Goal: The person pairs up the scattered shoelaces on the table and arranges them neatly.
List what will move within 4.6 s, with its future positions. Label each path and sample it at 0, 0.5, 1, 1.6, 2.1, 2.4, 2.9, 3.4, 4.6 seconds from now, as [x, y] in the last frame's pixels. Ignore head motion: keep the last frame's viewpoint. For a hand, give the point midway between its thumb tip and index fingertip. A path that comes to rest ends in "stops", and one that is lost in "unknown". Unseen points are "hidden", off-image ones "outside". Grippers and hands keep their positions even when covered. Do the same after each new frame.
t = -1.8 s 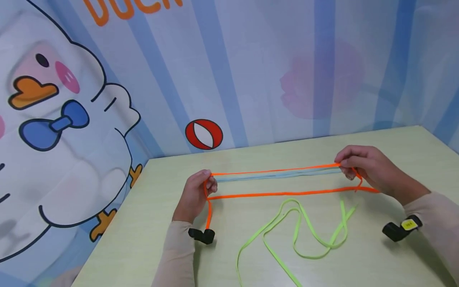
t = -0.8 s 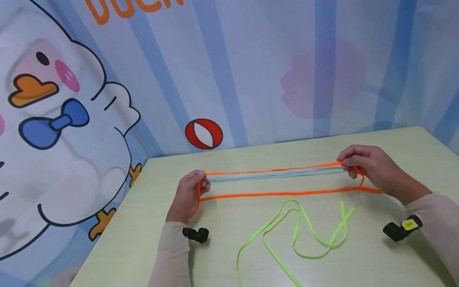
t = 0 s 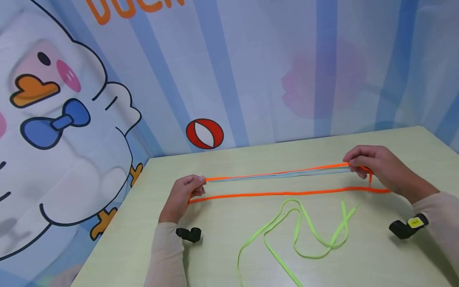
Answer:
orange shoelace: [277, 173] [277, 177] [277, 184] [278, 189] [280, 192] stops
left hand: [207, 178] [207, 181] [204, 185] [201, 188] [200, 188] [201, 188] [202, 190] [201, 186] [220, 181]
right hand: [337, 160] [339, 163] [340, 168] [342, 173] [352, 178] [353, 178] [357, 176] [361, 176] [324, 185]

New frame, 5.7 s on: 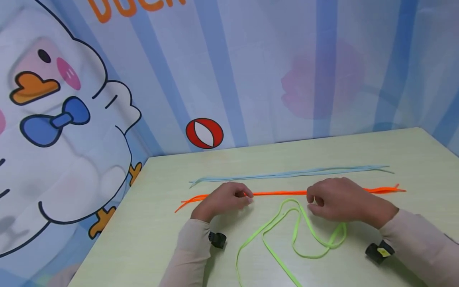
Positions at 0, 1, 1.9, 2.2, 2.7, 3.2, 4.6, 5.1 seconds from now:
neon green shoelace: [293, 200] [294, 200] [295, 209] [296, 212] [295, 215] [295, 216] [297, 226] [292, 212]
neon green shoelace: [298, 218] [298, 218] [305, 230] [307, 238] [306, 241] [309, 241] [301, 240] [301, 240]
left hand: [250, 195] [271, 217] [267, 222] [266, 223] [266, 229] [270, 229] [271, 216] [263, 204]
right hand: [304, 201] [301, 216] [323, 221] [326, 222] [322, 221] [319, 215] [313, 200] [305, 195]

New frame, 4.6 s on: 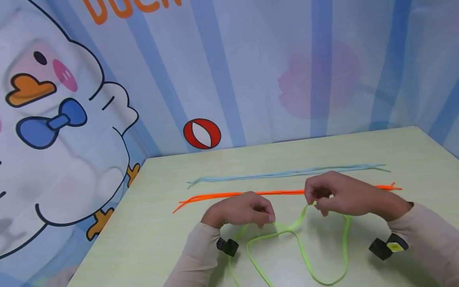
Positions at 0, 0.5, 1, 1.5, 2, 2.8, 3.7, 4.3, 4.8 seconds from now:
neon green shoelace: [295, 226] [289, 211] [284, 198] [282, 192] [281, 190] [282, 193] [286, 188] [290, 188] [291, 201]
left hand: [268, 215] [260, 203] [251, 196] [245, 193] [241, 193] [232, 195] [220, 193] [213, 194] [206, 197]
right hand: [309, 199] [302, 195] [302, 189] [306, 189] [310, 186] [321, 189] [343, 181] [353, 179] [357, 187]

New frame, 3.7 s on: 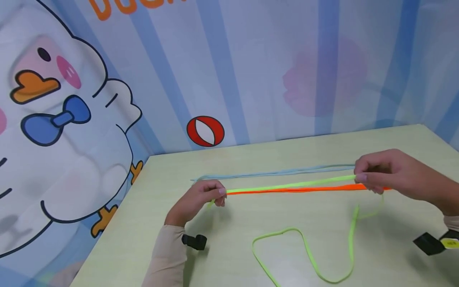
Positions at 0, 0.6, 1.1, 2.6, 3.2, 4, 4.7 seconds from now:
neon green shoelace: [291, 186] [295, 186] [296, 199] [300, 210] stops
left hand: [225, 191] [217, 191] [210, 195] [205, 205] [211, 198] [234, 204] [249, 212]
right hand: [350, 179] [360, 177] [363, 185] [378, 197] [364, 193] [349, 213] [348, 218]

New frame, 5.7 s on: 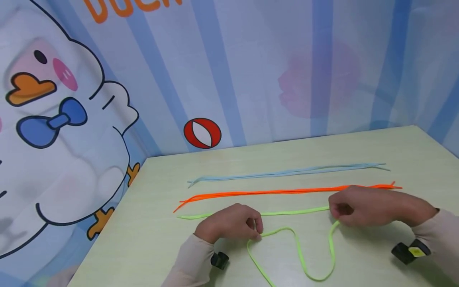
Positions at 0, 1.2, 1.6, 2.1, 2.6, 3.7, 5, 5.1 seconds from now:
neon green shoelace: [296, 238] [294, 242] [296, 234] [293, 221] [288, 212] [283, 192] [283, 199] [283, 200]
left hand: [257, 229] [250, 210] [250, 208] [245, 204] [233, 203] [217, 197] [201, 198] [199, 199]
right hand: [330, 212] [330, 197] [328, 188] [330, 181] [339, 182] [344, 180] [355, 191] [355, 191]

